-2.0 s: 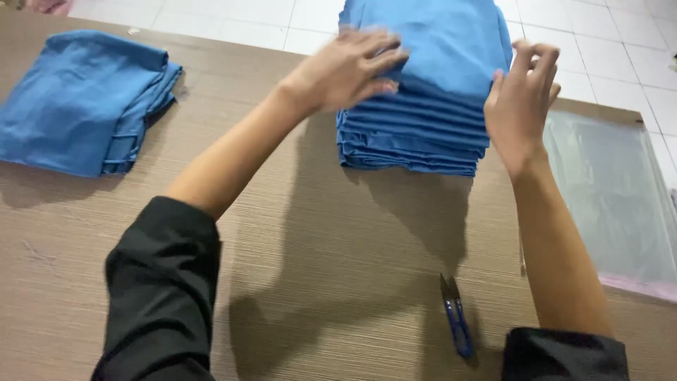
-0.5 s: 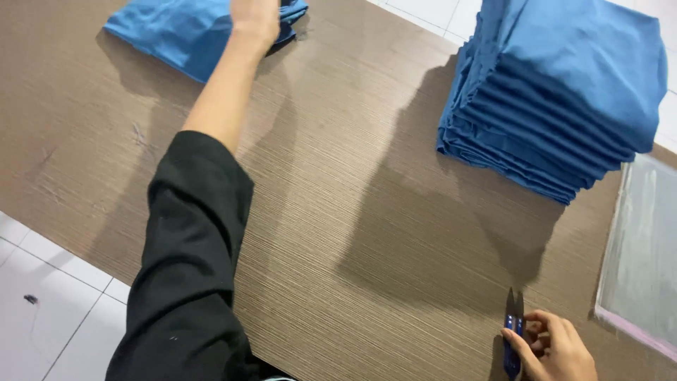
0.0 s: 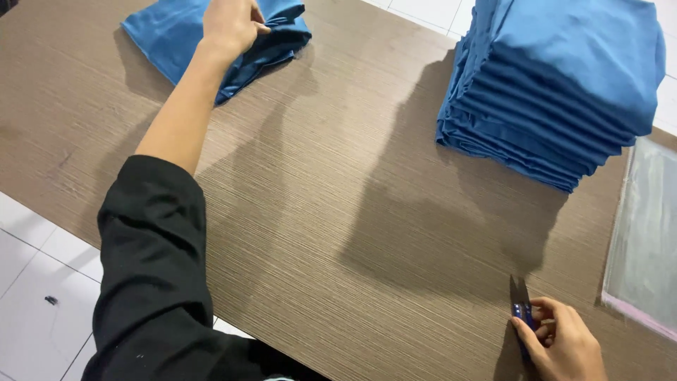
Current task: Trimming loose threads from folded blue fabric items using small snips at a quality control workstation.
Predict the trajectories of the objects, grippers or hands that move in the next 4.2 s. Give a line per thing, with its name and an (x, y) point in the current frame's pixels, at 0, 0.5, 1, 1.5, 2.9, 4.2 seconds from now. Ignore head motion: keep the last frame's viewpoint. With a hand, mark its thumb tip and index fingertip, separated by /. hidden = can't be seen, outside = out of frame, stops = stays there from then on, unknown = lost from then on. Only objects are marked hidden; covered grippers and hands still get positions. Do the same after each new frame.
blue-handled thread snips: (521, 312) (528, 313) (600, 316) (475, 361) (536, 269) (565, 253)
folded blue garment: (206, 42) (254, 81) (405, 251) (434, 250) (446, 244) (448, 277)
left hand: (263, 29)/(261, 27) (306, 108)/(301, 107) (506, 238)/(541, 199) (353, 318)/(385, 281) (493, 260)/(494, 263) (394, 254)/(415, 205)
right hand: (514, 323)/(532, 302) (525, 322)/(526, 302) (598, 312)/(591, 295) (453, 357)/(458, 328) (501, 251)/(494, 256) (508, 236)/(518, 223)

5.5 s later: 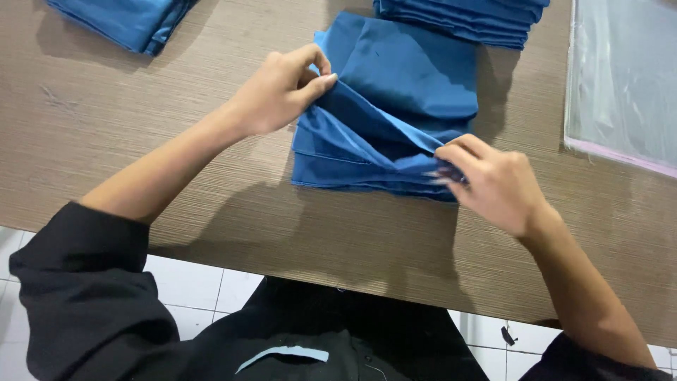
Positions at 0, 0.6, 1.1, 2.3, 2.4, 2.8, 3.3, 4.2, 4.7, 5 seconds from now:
blue-handled thread snips: (452, 175) (495, 109) (495, 113) (485, 186) (487, 183) (492, 173) (483, 167) (476, 154) (491, 162) (488, 159)
folded blue garment: (387, 111) (389, 108) (392, 104) (390, 111) (391, 109) (394, 102) stops
left hand: (335, 79)/(324, 83) (338, 40)/(336, 60) (388, 139)/(390, 127) (436, 155)/(430, 154) (425, 161)/(433, 160) (419, 148)/(434, 145) (439, 122)/(436, 128) (454, 165)/(452, 162) (459, 164)/(460, 158) (453, 175)/(460, 166)
right hand: (449, 173)/(441, 152) (463, 113)/(463, 112) (466, 118)/(469, 112) (478, 187)/(468, 169) (482, 187)/(469, 167) (486, 179)/(474, 152) (468, 179)/(467, 160) (470, 163)/(468, 175) (477, 160)/(467, 168) (478, 156)/(476, 173)

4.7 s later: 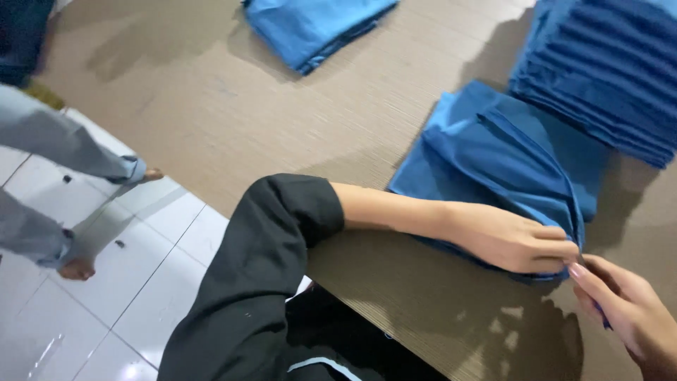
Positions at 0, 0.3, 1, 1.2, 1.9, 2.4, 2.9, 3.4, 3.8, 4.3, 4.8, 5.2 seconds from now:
blue-handled thread snips: (588, 275) (586, 271) (575, 266) (575, 265) (575, 277) (575, 277) (575, 279) (577, 286) (550, 283) (536, 267) (547, 271) (531, 263)
left hand: (555, 267)/(557, 260) (540, 273)/(553, 267) (520, 266)/(513, 245) (528, 265)/(509, 243) (508, 255)/(511, 250) (515, 263)/(516, 241) (522, 262)/(521, 257) (516, 259)/(516, 255) (519, 257)/(520, 256) (516, 256)/(525, 257) stops
right hand: (572, 267)/(556, 270) (575, 264)/(566, 280) (569, 266)/(543, 262) (568, 266)/(541, 260) (558, 283)/(550, 262) (558, 280)/(548, 261) (555, 283)/(549, 261) (554, 295)/(562, 268) (544, 294)/(565, 292) (545, 286)/(547, 287) (556, 291)/(564, 287) (553, 288)/(549, 273)

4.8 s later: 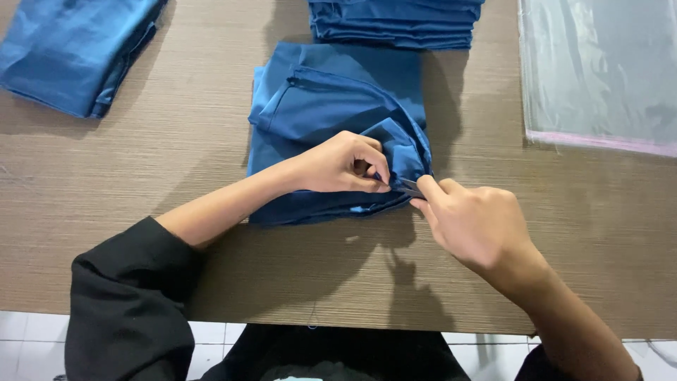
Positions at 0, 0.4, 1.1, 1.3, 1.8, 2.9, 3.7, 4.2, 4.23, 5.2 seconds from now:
blue-handled thread snips: (415, 188) (403, 187) (428, 175) (439, 170) (455, 172) (456, 164) (412, 180) (411, 181) (410, 180) (453, 160)
left hand: (386, 189)/(391, 185) (386, 190)/(394, 187) (375, 208)/(379, 205) (382, 225)/(383, 220) (374, 195)/(377, 201) (392, 186)/(394, 186) (374, 179)/(398, 171) (376, 182)/(408, 168) (375, 182)/(408, 167) (310, 343)/(305, 339)
right hand: (428, 202)/(432, 195) (427, 199)/(420, 188) (430, 190)/(442, 180) (442, 185)/(454, 172) (437, 186)/(459, 163) (446, 173)/(451, 149) (418, 196)/(422, 183) (418, 192)/(426, 188) (418, 192)/(425, 187) (447, 174)/(452, 161)

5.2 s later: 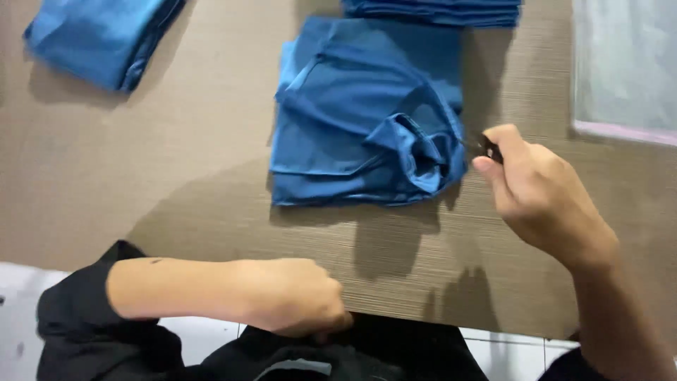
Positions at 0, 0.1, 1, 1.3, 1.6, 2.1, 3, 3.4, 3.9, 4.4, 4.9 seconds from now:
blue-handled thread snips: (488, 149) (460, 158) (469, 192) (443, 213) (438, 209) (434, 208) (416, 211) (370, 218) (351, 151) (371, 154) (361, 146)
left hand: (325, 326)/(320, 322) (275, 334)/(263, 324) (256, 211)/(255, 194) (302, 223)/(295, 212) (290, 214)/(294, 206) (294, 215)/(292, 210) (303, 223)/(306, 214) (291, 215)/(296, 205) (300, 180)/(301, 181) (297, 136)/(295, 133) (307, 165)/(303, 162)
right hand: (479, 164)/(486, 151) (454, 177)/(467, 153) (448, 207)/(454, 183) (428, 212)/(429, 198) (423, 202)/(426, 192) (416, 200)/(422, 191) (409, 208)/(398, 193) (365, 215)/(353, 188) (342, 155)/(342, 146) (354, 166)/(359, 137) (339, 147)/(345, 152)

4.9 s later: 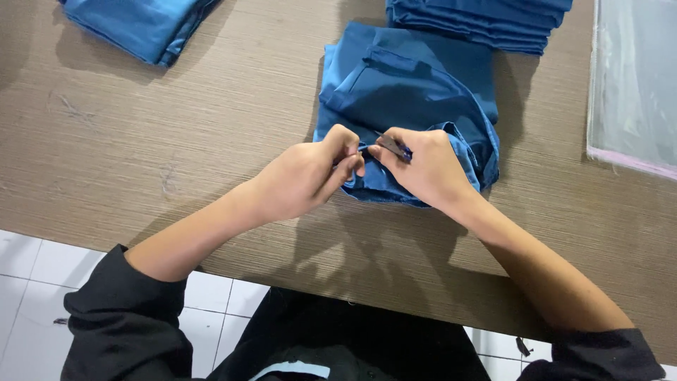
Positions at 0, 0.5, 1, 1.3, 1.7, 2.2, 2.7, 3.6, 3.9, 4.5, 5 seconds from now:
blue-handled thread snips: (397, 148) (392, 146) (394, 153) (408, 152) (386, 157) (373, 155) (406, 139) (510, 164) (507, 167) (497, 173) (503, 159)
left hand: (355, 159)/(351, 156) (350, 160)/(354, 160) (361, 154)/(351, 154) (355, 147)/(356, 148) (355, 146)/(356, 143) (359, 148)/(360, 143) (294, 128)/(306, 126) (360, 200)/(353, 176) (420, 199)/(421, 194) (469, 185)/(462, 179) (483, 173)/(478, 172)
right hand: (375, 147)/(379, 152) (380, 155)/(387, 138) (391, 170)/(390, 152) (407, 170)/(405, 164) (388, 164)/(391, 160) (378, 160)/(377, 158) (413, 152)/(415, 153) (488, 169)/(503, 165) (486, 171)/(504, 171) (486, 173)/(496, 170) (496, 168)/(501, 164)

